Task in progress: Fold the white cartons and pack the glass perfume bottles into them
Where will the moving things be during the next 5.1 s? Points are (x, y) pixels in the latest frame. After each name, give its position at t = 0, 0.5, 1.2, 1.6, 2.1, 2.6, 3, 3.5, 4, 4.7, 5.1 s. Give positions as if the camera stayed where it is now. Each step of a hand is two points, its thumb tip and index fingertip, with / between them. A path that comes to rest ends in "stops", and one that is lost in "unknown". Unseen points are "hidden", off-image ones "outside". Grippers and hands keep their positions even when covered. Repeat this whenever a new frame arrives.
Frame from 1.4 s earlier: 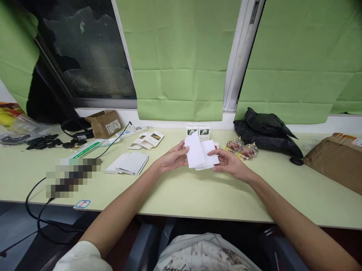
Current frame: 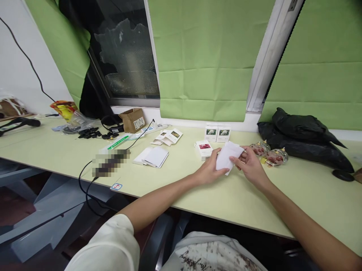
white folded cardboard insert: (229, 157) (230, 158) (272, 144) (270, 142) (252, 151) (265, 177) (260, 187) (247, 177) (237, 175) (225, 177) (228, 177)
white carton with red flower picture: hidden hidden hidden (244, 166) (242, 176) (243, 186) (238, 189) (236, 181) stops
right hand: (231, 158)/(235, 151) (233, 158)/(239, 149) (276, 144)/(291, 142) (275, 143)/(284, 144) (260, 155)/(262, 150) (279, 182)/(286, 178) (282, 190)/(284, 186) (266, 182)/(267, 178) (250, 176)/(244, 175) (243, 176)/(229, 173) (237, 177)/(232, 180)

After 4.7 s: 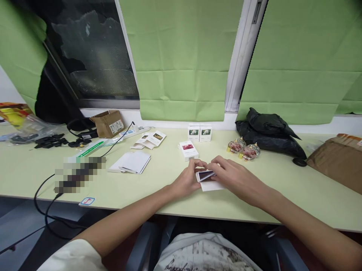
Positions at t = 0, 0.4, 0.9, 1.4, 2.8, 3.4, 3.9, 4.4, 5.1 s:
white carton with red flower picture: (209, 181) (211, 181) (214, 182) (214, 182) (214, 172) (213, 168) (212, 146) stops
round pink glass perfume bottle: (235, 147) (235, 147) (235, 147) (235, 147) (235, 147) (235, 147) (235, 147) (235, 146) (222, 158)
left hand: (212, 187)/(204, 169) (210, 187)/(205, 173) (206, 183)/(212, 170) (206, 183)/(208, 172) (207, 179)/(199, 162) (209, 172)/(203, 159) (198, 153)/(191, 139) (205, 156)/(196, 139) (218, 181)/(213, 158)
right hand: (222, 173)/(209, 171) (217, 174)/(213, 178) (221, 175)/(215, 177) (222, 178)/(217, 179) (224, 171)/(217, 171) (225, 168)/(224, 148) (214, 148)/(215, 143) (235, 141)/(236, 139) unknown

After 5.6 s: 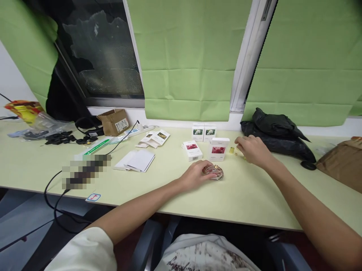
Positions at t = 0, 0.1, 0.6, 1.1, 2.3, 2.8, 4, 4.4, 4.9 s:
gold perfume cap: hidden hidden hidden hidden hidden hidden hidden (238, 142) (216, 164)
right hand: (237, 146)/(234, 145) (237, 147)/(236, 144) (239, 150)/(236, 144) (222, 161)/(219, 162) (220, 164)/(220, 168) (218, 164)/(220, 169) (229, 152)/(230, 146) (231, 146)/(234, 141) (219, 168)/(216, 167)

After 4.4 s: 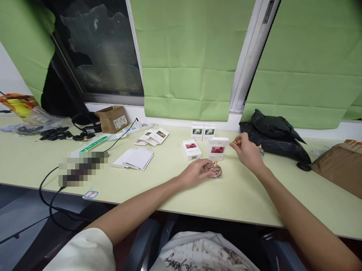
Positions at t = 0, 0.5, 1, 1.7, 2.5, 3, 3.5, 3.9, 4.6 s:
white carton with red flower picture: (218, 148) (218, 148) (218, 148) (220, 163) stops
round pink glass perfume bottle: (213, 171) (213, 171) (226, 172) (222, 158) (214, 154) (214, 156) (215, 158) (215, 159) hidden
gold perfume cap: (236, 142) (215, 163) (229, 160) (236, 154) hidden hidden hidden hidden hidden
left hand: (215, 173)/(214, 165) (216, 174)/(214, 167) (214, 156)/(205, 136) (209, 167)/(213, 160) (212, 161)/(203, 152) (212, 165)/(206, 152) (211, 166)/(208, 154) (212, 168)/(209, 158) (212, 165)/(212, 156)
right hand: (230, 146)/(232, 141) (218, 167)/(215, 167) (229, 167)/(226, 155) (233, 158)/(234, 152) (221, 155)/(214, 154) (230, 158)/(226, 153) (228, 165)/(223, 157) (230, 163)/(224, 159) (229, 163)/(221, 157)

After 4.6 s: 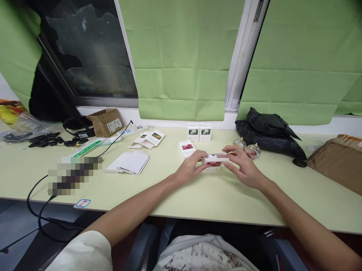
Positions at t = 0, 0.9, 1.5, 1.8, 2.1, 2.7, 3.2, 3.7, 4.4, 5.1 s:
white carton with red flower picture: (214, 162) (214, 166) (212, 169) (209, 168) (206, 167) (210, 142) (207, 137) stops
round pink glass perfume bottle: (252, 153) (252, 153) (252, 153) (252, 153) (252, 153) (252, 153) (252, 153) (251, 153) (230, 156) (218, 166)
left hand: (209, 166)/(208, 157) (220, 177)/(221, 158) (221, 183)/(219, 161) (219, 180)/(218, 160) (216, 172)/(216, 155) (191, 146)/(188, 141) (190, 148)/(180, 140) (191, 153)/(180, 148) (215, 164)/(211, 146) unknown
right hand: (226, 164)/(218, 157) (225, 164)/(218, 161) (224, 167)/(217, 165) (222, 173)/(214, 166) (219, 172)/(210, 161) (211, 141)/(208, 137) (212, 135)/(210, 131) (251, 151)/(256, 150) (238, 157)/(236, 152) (246, 160)/(246, 159)

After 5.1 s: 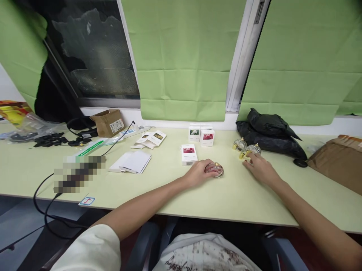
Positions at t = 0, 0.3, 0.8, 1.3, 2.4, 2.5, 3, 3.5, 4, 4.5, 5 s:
white carton with red flower picture: (189, 154) (189, 154) (189, 154) (189, 154) (189, 154) (189, 154) (189, 154) (196, 159) (205, 167) (207, 172) (205, 171)
round pink glass perfume bottle: (219, 166) (215, 170) (214, 171) (215, 171) (214, 170) (215, 171) (214, 171) (217, 171) (214, 138) (209, 163) (203, 165)
gold perfume cap: hidden hidden hidden hidden (230, 151) (224, 154) (217, 162) (219, 160) (227, 131) (223, 156) (217, 159)
right hand: (247, 161)/(247, 159) (235, 160)/(233, 160) (222, 163)/(218, 165) (221, 164)/(220, 167) (232, 154)/(232, 151) (227, 156)/(227, 152) (218, 165)/(219, 165) (217, 168)/(219, 165) (222, 137)/(217, 133) (219, 164)/(214, 156) (214, 168)/(211, 159)

